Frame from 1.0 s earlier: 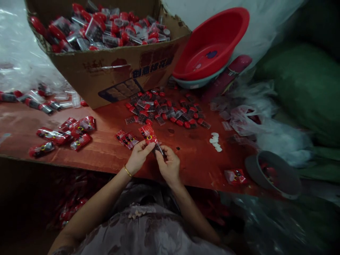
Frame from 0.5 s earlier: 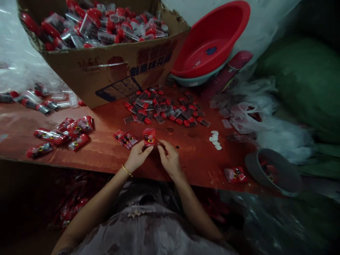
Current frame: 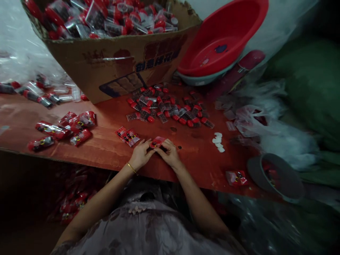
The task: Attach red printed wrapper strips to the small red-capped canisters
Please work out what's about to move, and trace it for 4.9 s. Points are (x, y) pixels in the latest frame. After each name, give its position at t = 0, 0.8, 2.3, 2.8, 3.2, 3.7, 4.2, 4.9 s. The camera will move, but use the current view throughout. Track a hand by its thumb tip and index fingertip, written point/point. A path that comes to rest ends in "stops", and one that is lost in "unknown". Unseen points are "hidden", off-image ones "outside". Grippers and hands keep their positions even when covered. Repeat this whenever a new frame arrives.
red printed wrapper sleeve: (157, 142) (158, 142) (157, 143) (158, 140) (157, 140) (153, 135) (151, 137) (156, 137)
small red-capped canister: (157, 144) (158, 144) (158, 144) (158, 142) (157, 143) (160, 149) (157, 149) (159, 154)
left hand: (154, 150)/(157, 146) (155, 150)/(156, 139) (155, 149)/(158, 143) (153, 148)/(151, 132) (156, 146)/(158, 141) (159, 148)/(159, 148) (152, 134)/(153, 138) (157, 137)/(155, 142)
right hand: (154, 149)/(153, 145) (150, 149)/(152, 147) (156, 148)/(155, 147) (149, 147)/(153, 144) (149, 146)/(151, 145) (155, 153)/(156, 158) (154, 154)/(156, 161) (155, 157)/(160, 164)

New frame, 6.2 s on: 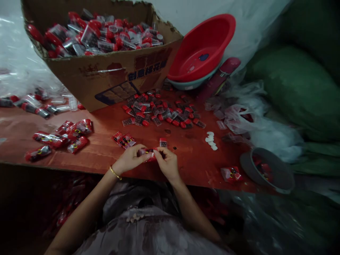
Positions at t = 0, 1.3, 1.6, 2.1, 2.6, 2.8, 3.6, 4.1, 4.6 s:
red printed wrapper sleeve: (148, 153) (145, 150) (144, 151) (144, 151) (145, 153) (143, 150) (141, 150) (129, 147) (112, 146)
small red-capped canister: (163, 145) (165, 154) (162, 156) (157, 160) (159, 160) (157, 160) (144, 153) (132, 150) (114, 148)
left hand: (151, 157)/(148, 154) (145, 147)/(143, 150) (144, 147)/(143, 150) (144, 148)/(143, 148) (144, 149)/(144, 149) (148, 151)/(143, 144) (149, 154)/(148, 153) (136, 153)/(138, 155) unknown
right hand: (155, 150)/(154, 152) (166, 155)/(168, 154) (162, 157)/(164, 157) (156, 159)/(157, 160) (156, 162)/(156, 159) (155, 160)/(155, 158) (149, 159)/(148, 150) (137, 157)/(134, 153) (144, 149)/(141, 148)

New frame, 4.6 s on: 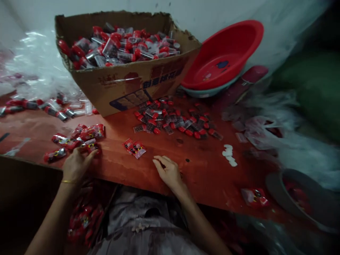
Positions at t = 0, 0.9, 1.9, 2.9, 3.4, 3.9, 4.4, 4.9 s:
red printed wrapper sleeve: (123, 154) (94, 150) stops
small red-capped canister: (125, 157) (94, 151) stops
red printed wrapper sleeve: hidden hidden (153, 141) (148, 152) (146, 156) (149, 160) (148, 154) (149, 155)
small red-capped canister: hidden (170, 149) hidden (172, 154) (172, 165) (166, 169) (162, 165) (158, 163)
right hand: (156, 160)/(152, 158) (161, 160)/(159, 153) (158, 140)/(154, 145) (178, 153)/(165, 148) (174, 171)/(171, 162) (166, 176)/(163, 167) (160, 171)/(160, 162) (155, 169)/(155, 162)

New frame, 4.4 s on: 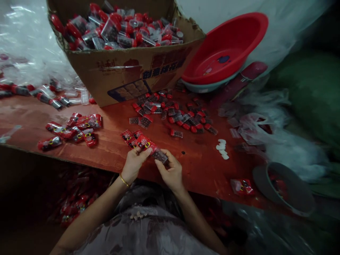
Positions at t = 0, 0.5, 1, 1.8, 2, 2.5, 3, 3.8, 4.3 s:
red printed wrapper sleeve: (146, 145) (146, 145) (134, 144) (107, 137) stops
small red-capped canister: (159, 155) (155, 154) (135, 146) (107, 138) stops
small red-capped canister: (177, 133) (177, 133) (177, 133) (165, 153) (165, 153) (163, 154) (162, 156) hidden hidden
left hand: (153, 149)/(151, 148) (155, 151)/(155, 151) (140, 147)/(142, 148) (159, 142)/(161, 135) (157, 147)/(168, 143) (163, 160)/(169, 151) (162, 158)/(165, 150) (160, 161)/(164, 160) (161, 161)/(164, 159)
right hand: (157, 160)/(158, 152) (152, 159)/(153, 152) (142, 150)/(142, 145) (164, 154)/(162, 147) (169, 153)/(160, 149) (163, 155)/(159, 164) (169, 148)/(154, 150) (152, 140)/(150, 138) (151, 144)/(149, 145)

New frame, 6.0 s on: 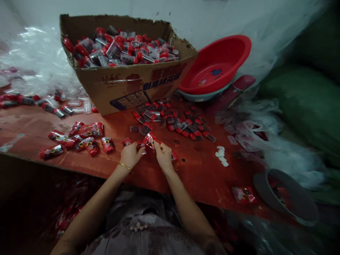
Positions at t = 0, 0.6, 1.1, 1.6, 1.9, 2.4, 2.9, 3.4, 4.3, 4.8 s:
small red-capped canister: (174, 155) (174, 155) (174, 158) (175, 161) (179, 160) (171, 169) (166, 166) (164, 161) (160, 167) (159, 159)
red printed wrapper sleeve: (150, 140) (150, 143) (144, 147) (150, 151) (148, 151) (156, 156) (154, 153) (156, 147) (147, 155) (147, 151)
left hand: (144, 147)/(140, 147) (151, 149)/(151, 144) (148, 145)/(143, 148) (151, 146)/(148, 151) (150, 148)/(146, 154) (155, 149)/(154, 156) (158, 154)/(157, 159) (161, 157)/(161, 157) (162, 158)/(161, 156) (156, 156)/(161, 156)
right hand: (155, 142)/(154, 150) (154, 144)/(150, 144) (161, 150)/(162, 150) (170, 163)/(175, 155) (181, 166)/(180, 157) (167, 172)/(164, 169) (166, 170)/(162, 170) (163, 165)/(162, 168) (158, 169)/(154, 166) (156, 162)/(154, 164)

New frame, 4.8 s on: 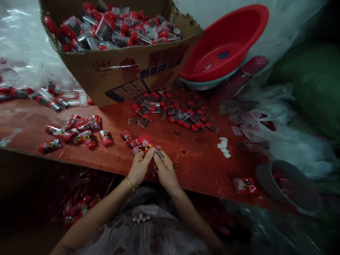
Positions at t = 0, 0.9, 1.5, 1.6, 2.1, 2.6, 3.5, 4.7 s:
small red-capped canister: (157, 152) (99, 146) (67, 153) stops
red printed wrapper sleeve: (145, 144) (98, 146) (65, 153) stops
red printed wrapper sleeve: hidden (136, 145) (146, 148) (150, 150) (153, 141) (148, 142) (130, 140) (143, 148)
small red-capped canister: hidden hidden hidden hidden hidden hidden (144, 122) (164, 161)
left hand: (153, 149)/(159, 149) (105, 141)/(113, 143) (138, 150)/(138, 143) (141, 152)/(140, 144) (147, 143)/(150, 145) (146, 146)/(148, 144) (130, 137)/(130, 142) (145, 147)/(145, 151)
right hand: (154, 155)/(152, 157) (128, 152)/(133, 155) (145, 149)/(148, 144) (149, 148)/(150, 146) (155, 149)/(160, 138) (153, 149)/(148, 147) (142, 126)/(142, 120) (170, 160)/(164, 162)

